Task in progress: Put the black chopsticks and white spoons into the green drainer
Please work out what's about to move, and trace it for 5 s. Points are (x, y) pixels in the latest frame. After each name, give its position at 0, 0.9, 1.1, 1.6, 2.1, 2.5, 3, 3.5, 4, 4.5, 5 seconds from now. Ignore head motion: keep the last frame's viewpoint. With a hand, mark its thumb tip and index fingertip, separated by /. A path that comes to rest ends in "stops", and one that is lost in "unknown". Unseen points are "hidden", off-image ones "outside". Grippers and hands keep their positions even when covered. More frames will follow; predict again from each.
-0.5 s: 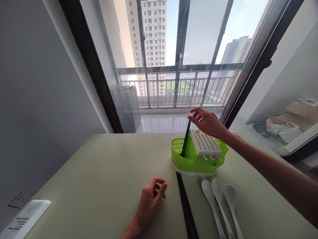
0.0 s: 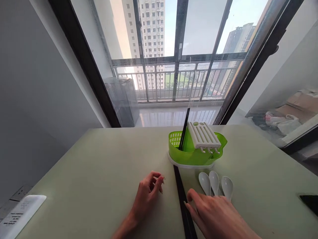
pair of black chopsticks: (184, 199) (183, 193) (182, 193) (172, 166) (168, 166) (169, 166) (187, 126) (185, 129) stops
pair of black chopsticks: (181, 200) (181, 200) (181, 200) (181, 200) (181, 200) (181, 200) (181, 200) (181, 200) (174, 191) (173, 200) (174, 202)
left hand: (163, 177)/(164, 181) (165, 178)/(165, 183) (165, 178)/(166, 184) (165, 182)/(169, 181) (167, 185)/(170, 184) (167, 185)/(169, 185) (163, 178)/(163, 177) (163, 178)/(164, 180) (163, 178)/(163, 179) (163, 177)/(163, 179) (163, 173)/(162, 170)
right hand: (190, 203)/(192, 209) (192, 206)/(188, 206) (191, 204)/(187, 204) (171, 177)/(176, 187) (164, 176)/(166, 181) (170, 153)/(172, 158) (192, 103)/(195, 111) (183, 124)/(184, 121) (180, 204)/(175, 203) (171, 195)/(171, 189) (172, 196)/(170, 198)

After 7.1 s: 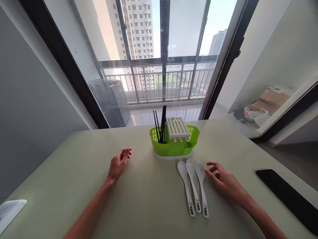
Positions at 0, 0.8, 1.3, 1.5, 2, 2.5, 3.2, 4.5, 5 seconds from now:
white spoon: (203, 188) (186, 136) (159, 137) (159, 143) (164, 142) stops
white spoon: (186, 187) (186, 187) (186, 187) (186, 187) (186, 187) (187, 187) (121, 122) (155, 137) (157, 132)
left hand: (130, 147)/(133, 148) (127, 158)/(130, 162) (127, 159)/(131, 163) (127, 160)/(131, 163) (133, 162)/(135, 165) (183, 167)/(181, 164) (103, 114)/(99, 111) (151, 143)/(156, 134) (149, 140)/(151, 132)
right hand: (206, 170)/(206, 167) (199, 125)/(199, 115) (168, 137)/(158, 137) (169, 143)/(158, 143) (189, 156)/(185, 150) (205, 154)/(204, 152) (205, 155)/(203, 154) stops

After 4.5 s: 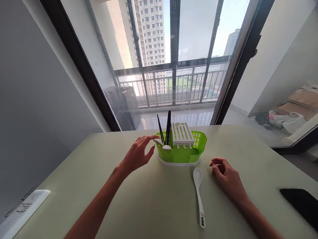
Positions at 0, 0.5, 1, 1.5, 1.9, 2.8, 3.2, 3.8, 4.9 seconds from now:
white spoon: (199, 195) (199, 195) (199, 195) (199, 195) (199, 195) (184, 221) (141, 128) (154, 136) (192, 127)
left hand: (155, 148)/(160, 139) (153, 144)/(155, 137) (158, 136)/(160, 135) (158, 141)/(159, 142) (157, 150)/(162, 145) (197, 190)/(197, 181) (141, 128)/(131, 108) (158, 137)/(157, 128) (131, 164)/(133, 163)
right hand: (213, 164)/(212, 163) (213, 165)/(212, 163) (212, 165)/(211, 163) (213, 166)/(211, 164) (213, 166)/(212, 164) (212, 166)/(211, 164) (212, 166)/(211, 164) (212, 165)/(210, 164) (197, 160)/(197, 156)

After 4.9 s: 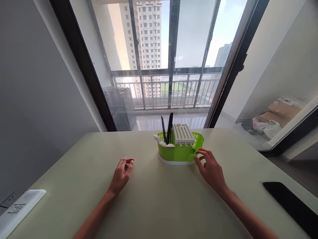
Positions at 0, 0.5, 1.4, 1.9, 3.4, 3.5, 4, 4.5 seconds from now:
green plastic drainer: (180, 147) (190, 144) (206, 137) (206, 137) (206, 137) (206, 137) (206, 137) (198, 139)
left hand: (133, 162)/(134, 161) (132, 168)/(133, 169) (132, 168)/(133, 169) (132, 169)/(133, 168) (134, 169)/(134, 168) (134, 169)/(135, 168) (138, 175)/(138, 174) (139, 176)/(140, 175)
right hand: (196, 158)/(195, 154) (207, 153)/(208, 150) (216, 158)/(216, 155) (211, 162)/(208, 162) (210, 161)/(206, 162) (210, 162)/(206, 162) (212, 162)/(210, 161) unknown

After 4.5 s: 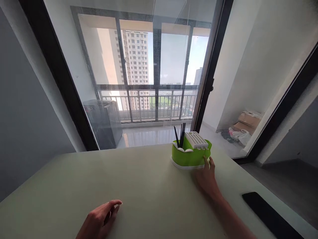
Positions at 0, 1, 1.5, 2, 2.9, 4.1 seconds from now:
green plastic drainer: (185, 156) (169, 163) (165, 170) stops
bundle of black chopsticks: hidden hidden hidden (153, 150) (128, 143) outside
left hand: (119, 210)/(121, 207) (117, 204)/(119, 204) (139, 147)/(138, 146) (159, 142)/(156, 143) (116, 129)/(118, 131) (87, 198)/(76, 196)

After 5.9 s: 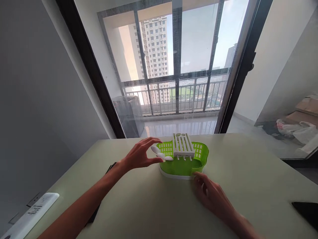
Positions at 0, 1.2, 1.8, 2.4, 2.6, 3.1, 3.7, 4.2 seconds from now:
bunch of white spoons: hidden (166, 147) (161, 138) (147, 130) (135, 144) (119, 183) (120, 191) (120, 191)
left hand: (163, 160)/(163, 143) (170, 149)/(165, 147) (163, 128)/(158, 132) (141, 111)/(142, 124) (135, 126)/(133, 138) (134, 159)/(125, 169) (132, 164)/(126, 173) (132, 166)/(129, 171)

